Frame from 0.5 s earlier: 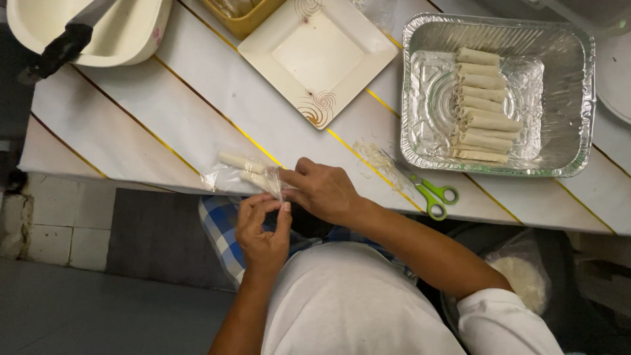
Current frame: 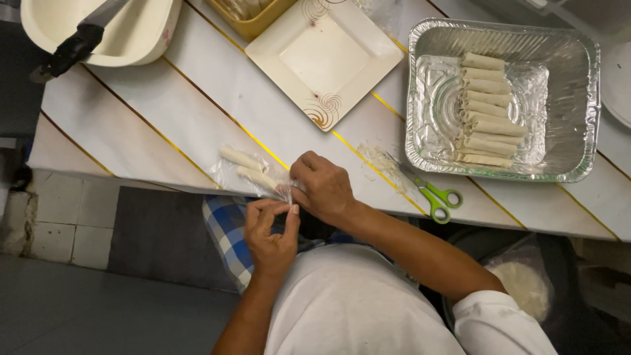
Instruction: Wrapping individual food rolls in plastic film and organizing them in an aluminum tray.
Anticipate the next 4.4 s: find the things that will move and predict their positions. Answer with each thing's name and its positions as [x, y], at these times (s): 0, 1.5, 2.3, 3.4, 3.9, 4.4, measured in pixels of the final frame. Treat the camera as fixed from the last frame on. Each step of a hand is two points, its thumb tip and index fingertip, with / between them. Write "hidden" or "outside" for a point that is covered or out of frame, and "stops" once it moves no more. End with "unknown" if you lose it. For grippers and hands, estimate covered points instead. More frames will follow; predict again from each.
clear plastic bag: [251, 174] [236, 170] [241, 168] [259, 171] stops
pale spring roll: [258, 178] [230, 164] stops
left hand: [295, 206]/[292, 207] [281, 202]/[277, 204] [285, 197]/[278, 199] [290, 190]/[284, 192] stops
right hand: [289, 185]/[294, 178] [253, 178]/[269, 161] [270, 167]/[274, 157] [435, 176]/[450, 155] [529, 87]/[528, 65] [510, 89]/[508, 78]

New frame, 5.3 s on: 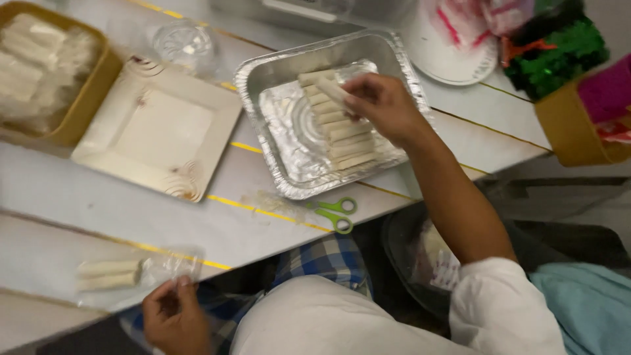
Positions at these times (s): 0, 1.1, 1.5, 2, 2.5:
clear plastic bag: [140, 275] [114, 289] [108, 295] [100, 303] [124, 285]
pale spring roll: [337, 94] [172, 285] [159, 286] [163, 275] [168, 273]
left hand: [180, 279]/[174, 282] [171, 295]/[163, 300] [175, 300]/[170, 305] [159, 290]/[156, 294] [194, 285]/[185, 286]
right hand: [344, 102]/[342, 96] [181, 290]/[184, 276] [171, 283]/[175, 271] [182, 274]/[178, 260] [184, 273]/[185, 257]

